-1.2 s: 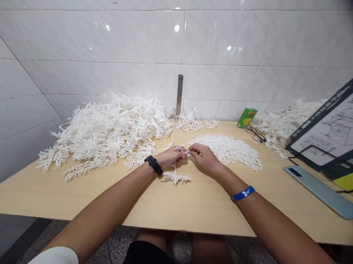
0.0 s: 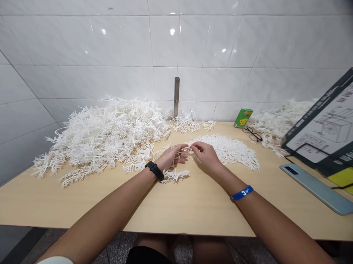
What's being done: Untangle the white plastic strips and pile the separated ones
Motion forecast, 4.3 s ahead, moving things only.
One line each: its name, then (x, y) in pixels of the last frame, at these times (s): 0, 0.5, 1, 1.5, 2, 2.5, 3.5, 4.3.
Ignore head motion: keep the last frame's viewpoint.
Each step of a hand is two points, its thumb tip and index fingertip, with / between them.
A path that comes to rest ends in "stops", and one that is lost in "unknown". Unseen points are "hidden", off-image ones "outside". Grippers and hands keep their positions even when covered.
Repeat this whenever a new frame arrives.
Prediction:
left hand: (184, 147)/(188, 147) (187, 147)/(192, 150) (189, 152)/(188, 154) (187, 155)/(187, 154) (185, 153)/(185, 154) (185, 156)/(185, 155) (186, 160)/(187, 157) (187, 149)/(183, 150)
right hand: (193, 147)/(189, 149) (189, 154)/(187, 155) (186, 153)/(187, 156) (189, 153)/(189, 155) (185, 153)/(185, 154) (188, 154)/(188, 158) (187, 160)/(193, 161) (196, 146)/(193, 149)

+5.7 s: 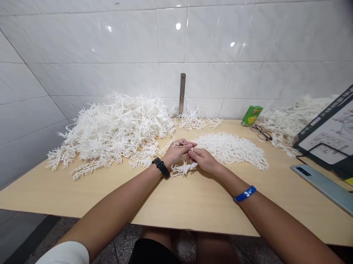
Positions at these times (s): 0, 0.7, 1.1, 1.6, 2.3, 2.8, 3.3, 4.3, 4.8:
white branched plastic strip: (183, 164) (184, 165) (183, 164) (188, 171) (188, 167) (184, 159) (184, 156) (186, 152) (188, 155)
left hand: (194, 146)/(189, 148) (195, 146)/(190, 149) (194, 144)/(188, 147) (196, 147)/(200, 153) (184, 134)/(189, 139) (170, 127)/(184, 130) (167, 125)/(181, 125) (189, 146)/(187, 142) (188, 152)/(188, 151)
right hand: (188, 151)/(189, 162) (187, 155)/(190, 165) (188, 151)/(190, 162) (190, 149)/(191, 164) (192, 148)/(190, 157) (210, 138)/(207, 145) (195, 143)/(190, 148) (193, 151)/(188, 146) (195, 152)/(188, 147)

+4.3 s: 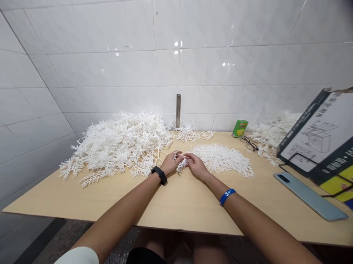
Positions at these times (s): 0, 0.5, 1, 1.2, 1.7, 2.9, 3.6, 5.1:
left hand: (183, 157)/(183, 153) (183, 162)/(184, 161) (182, 163)/(183, 162) (181, 163)/(183, 162) (180, 163)/(182, 163) (186, 165)/(183, 167) (186, 162)/(181, 166) (189, 159)/(184, 165)
right hand: (187, 161)/(183, 157) (189, 162)/(183, 158) (189, 162)/(186, 165) (188, 162)/(187, 165) (188, 163)/(189, 165) (188, 163)/(186, 167) (185, 164)/(191, 171) (188, 162)/(192, 170)

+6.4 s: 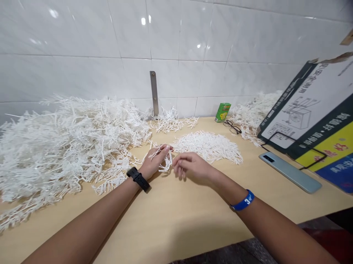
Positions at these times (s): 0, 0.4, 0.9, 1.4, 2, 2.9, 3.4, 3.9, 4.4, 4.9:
white branched plastic strip: (165, 160) (171, 153) (171, 160) (177, 163) (176, 166) (169, 170) (170, 165) (174, 169) stops
left hand: (170, 147)/(173, 150) (170, 148)/(171, 148) (170, 148)/(173, 150) (177, 156)/(178, 153) (181, 160)/(181, 160) (180, 163)/(177, 167) (176, 152)/(173, 160) (180, 158)/(178, 167) (181, 159)/(175, 166) (180, 159)/(175, 163)
right hand: (178, 162)/(173, 165) (180, 156)/(179, 157) (180, 153)/(180, 156) (178, 156)/(177, 156) (181, 156)/(179, 156) (181, 161)/(182, 157) (182, 155)/(180, 156) (177, 157)/(179, 159) stops

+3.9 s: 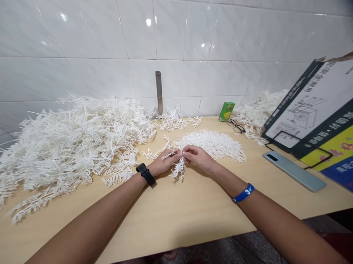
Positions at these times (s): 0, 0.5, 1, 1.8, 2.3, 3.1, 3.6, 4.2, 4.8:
right hand: (182, 153)/(183, 156) (181, 156)/(184, 157) (181, 155)/(183, 157) (183, 160)/(188, 161) (185, 151)/(184, 152) (179, 159)/(181, 160) (182, 161)/(187, 163) (186, 154)/(189, 158) (180, 157)/(181, 159)

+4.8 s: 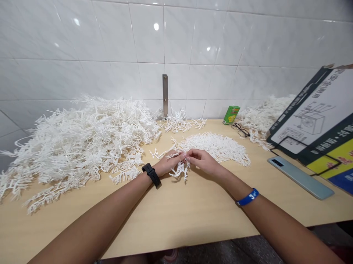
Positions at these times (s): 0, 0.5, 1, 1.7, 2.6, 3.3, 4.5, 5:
white branched plastic strip: (181, 166) (177, 170) (178, 166) (180, 173) (177, 155) (179, 151) (180, 151) (185, 150)
left hand: (189, 155)/(185, 163) (191, 161)/(193, 167) (187, 154)/(185, 161) (189, 162)/(191, 162) (182, 147)/(181, 154) (187, 154)/(185, 157) (178, 145)/(178, 145) (183, 149)/(182, 145)
right hand: (185, 158)/(186, 161) (187, 159)/(190, 162) (191, 150)/(191, 153) (191, 158)/(194, 162) (185, 160)/(180, 158) (187, 152)/(190, 157) (188, 155)/(186, 152) (193, 147)/(197, 146)

